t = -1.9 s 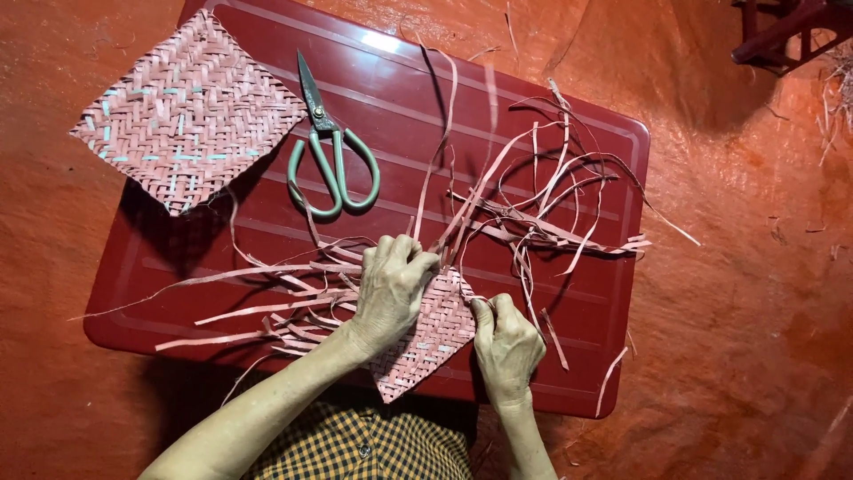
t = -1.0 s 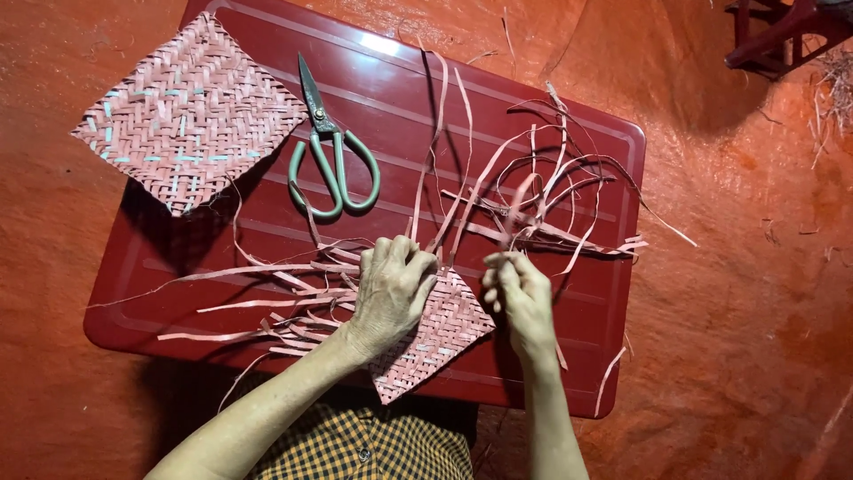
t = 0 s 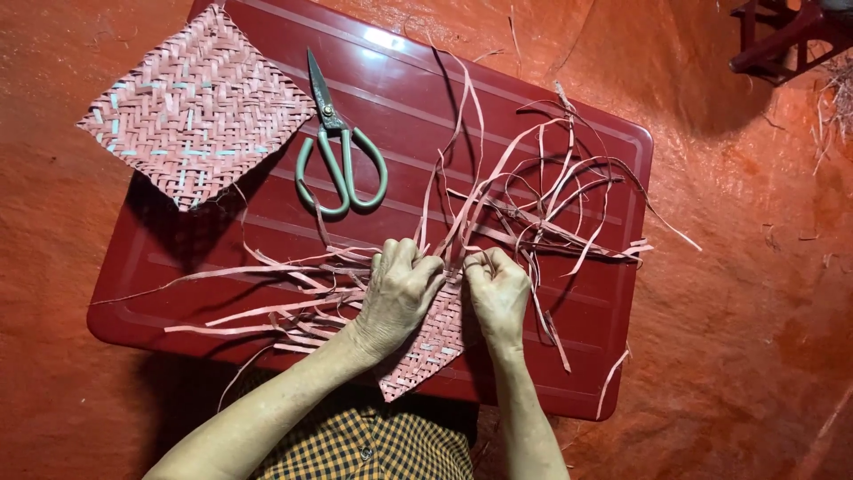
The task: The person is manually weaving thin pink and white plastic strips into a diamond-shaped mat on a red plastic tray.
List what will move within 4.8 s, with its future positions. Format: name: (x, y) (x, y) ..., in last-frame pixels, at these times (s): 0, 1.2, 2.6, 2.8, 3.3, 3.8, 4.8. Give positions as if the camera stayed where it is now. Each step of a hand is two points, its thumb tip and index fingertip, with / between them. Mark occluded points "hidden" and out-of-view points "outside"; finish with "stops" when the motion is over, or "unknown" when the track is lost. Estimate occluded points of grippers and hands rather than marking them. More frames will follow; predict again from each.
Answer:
green-handled scissors: (336, 137) (336, 137) (338, 129) (374, 124) (563, 298) (546, 349) (526, 339)
left hand: (441, 275)/(436, 270) (436, 280)/(435, 275) (436, 282)/(427, 278) (451, 280)/(446, 278) (440, 276)/(443, 238) (444, 277)/(453, 253) (461, 277)/(455, 269)
right hand: (472, 265)/(466, 267) (581, 242)/(576, 212) (344, 183)/(362, 177) (365, 172)/(380, 165) (544, 330)/(570, 328) (535, 367)/(552, 346) (517, 354)/(539, 356)

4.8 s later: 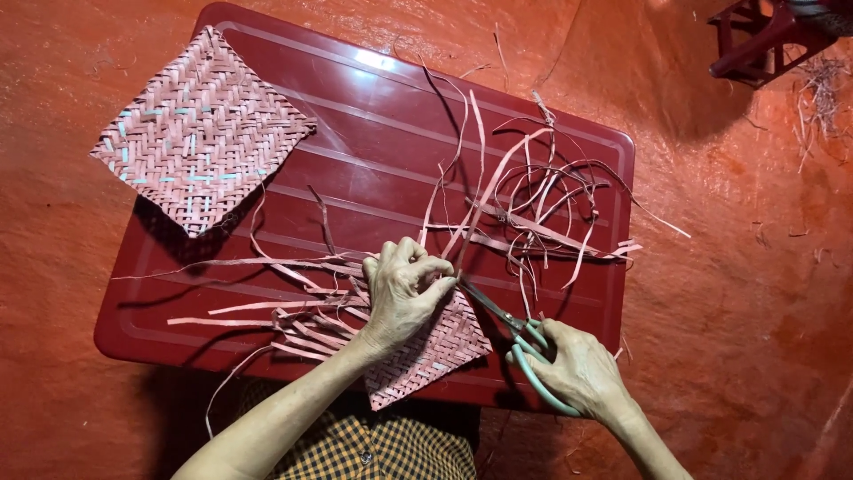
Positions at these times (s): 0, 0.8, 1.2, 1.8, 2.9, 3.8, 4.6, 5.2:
green-handled scissors: (521, 336) (518, 334) (519, 334) (511, 343) (403, 199) (348, 159) stops
left hand: (456, 279)/(450, 272) (454, 281)/(450, 274) (454, 280)/(449, 273) (453, 279)/(448, 272) (429, 281)/(430, 274) (423, 270)/(431, 248) (429, 295)/(445, 274) (429, 294)/(438, 285)
right hand: (513, 351)/(535, 353) (505, 351)/(532, 360) (497, 351)/(534, 354) (492, 354)/(514, 354) (397, 226)/(429, 221) (460, 277)/(478, 258) (445, 311)/(463, 289) (650, 258)/(639, 269)

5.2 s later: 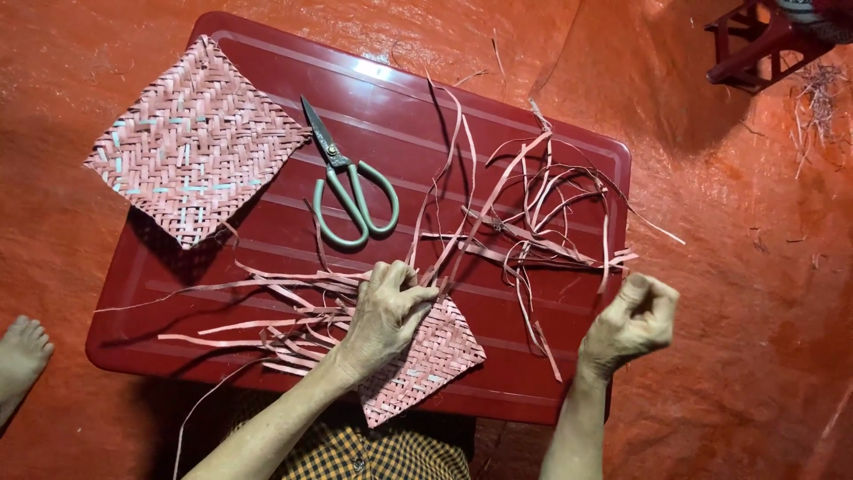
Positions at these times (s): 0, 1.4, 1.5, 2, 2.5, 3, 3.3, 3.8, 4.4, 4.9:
tangle of loose pink strips: (557, 213) (564, 212) (559, 209) (631, 207) (594, 246) (562, 258) (551, 265) stops
single pink plastic strip: hidden hidden hidden hidden hidden hidden hidden (582, 275) (600, 252) (551, 218)
right hand: (643, 272)/(633, 283) (544, 196)/(554, 202) (532, 200)/(538, 200) (619, 182)/(632, 188) (605, 213)/(606, 215) (553, 251)/(541, 275) (583, 252)/(577, 252) (540, 329)/(561, 308) (553, 302)/(559, 295) (498, 275)/(502, 273)

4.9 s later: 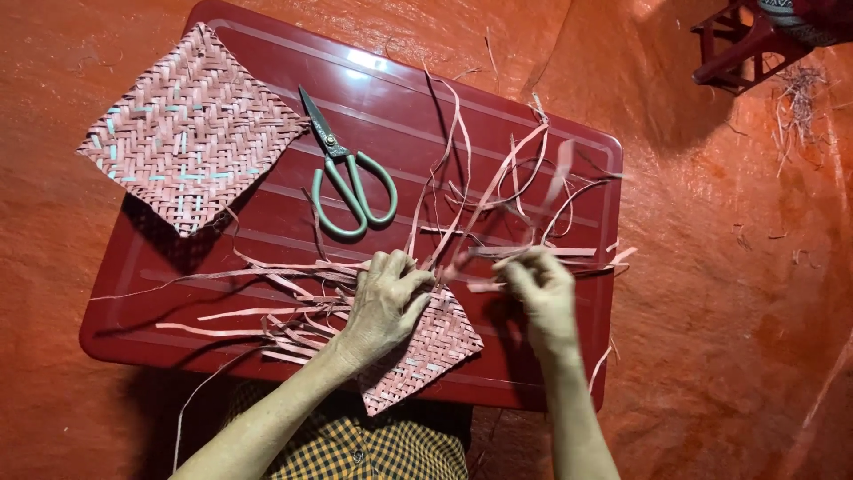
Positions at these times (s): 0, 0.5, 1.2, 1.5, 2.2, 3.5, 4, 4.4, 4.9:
single pink plastic strip: (549, 207) (670, 256) (536, 220) (505, 209) (485, 190) (484, 195) (493, 192) (498, 210) (321, 227)
left hand: (423, 297)/(427, 286) (424, 297)/(427, 286) (432, 308)/(426, 288) (434, 307)/(428, 285) (430, 305)/(424, 280) (428, 298)/(424, 281) (432, 301)/(436, 275) (434, 299)/(439, 281) (434, 282)/(423, 282)
right hand: (496, 263)/(500, 262) (665, 294)/(675, 273) (474, 265)/(473, 262) (458, 264)/(458, 261) (448, 271)/(447, 273) (447, 274)/(445, 278) (445, 281)/(446, 268) (450, 285)/(453, 278) (442, 285)/(445, 295)

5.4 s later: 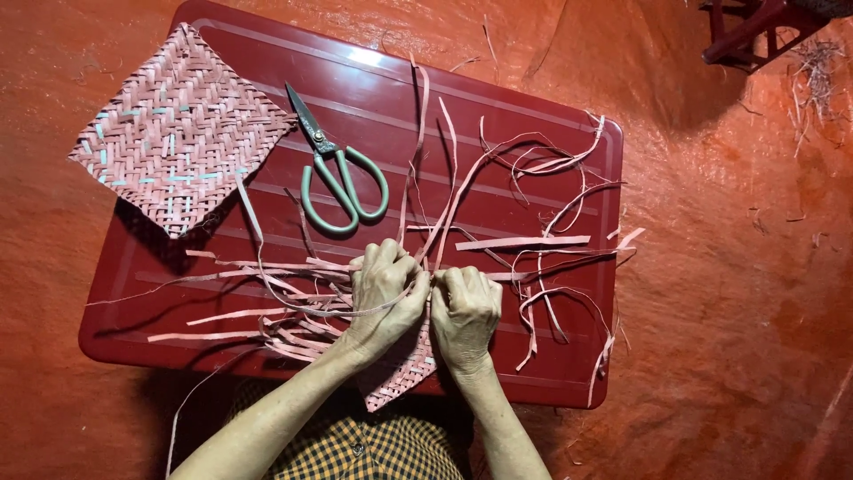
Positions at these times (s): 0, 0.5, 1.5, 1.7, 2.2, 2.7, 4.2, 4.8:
left hand: (424, 277)/(415, 285) (424, 282)/(415, 283) (420, 281)/(414, 279) (415, 284)/(418, 277) (416, 274)/(409, 262) (415, 278)/(424, 268) (434, 288)/(427, 283) (411, 274)/(421, 254)
right hand: (440, 283)/(441, 286) (459, 283)/(448, 268) (440, 283)/(429, 284) (453, 295)/(441, 287) (418, 278)/(434, 250) (439, 260)/(435, 249) (444, 288)/(444, 281) (424, 297)/(443, 293)

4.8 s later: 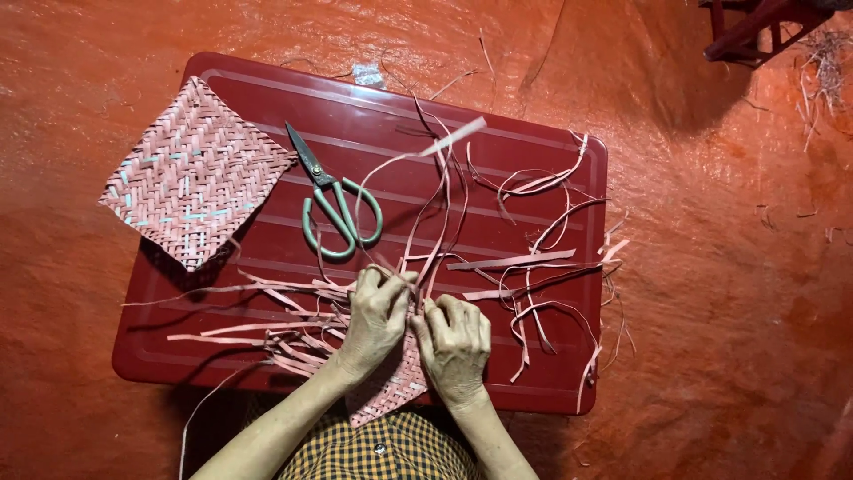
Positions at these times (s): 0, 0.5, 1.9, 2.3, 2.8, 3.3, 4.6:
left hand: (402, 291)/(411, 272) (398, 301)/(399, 306) (401, 303)/(396, 297) (392, 295)/(393, 281) (402, 288)/(396, 301) (406, 294)/(400, 287) (366, 300)/(387, 286)
right hand: (413, 313)/(431, 309) (415, 311)/(430, 311) (417, 320)/(432, 304) (411, 315)/(425, 306) (413, 314)/(424, 307) (417, 313)/(428, 308) (421, 295)/(414, 297)

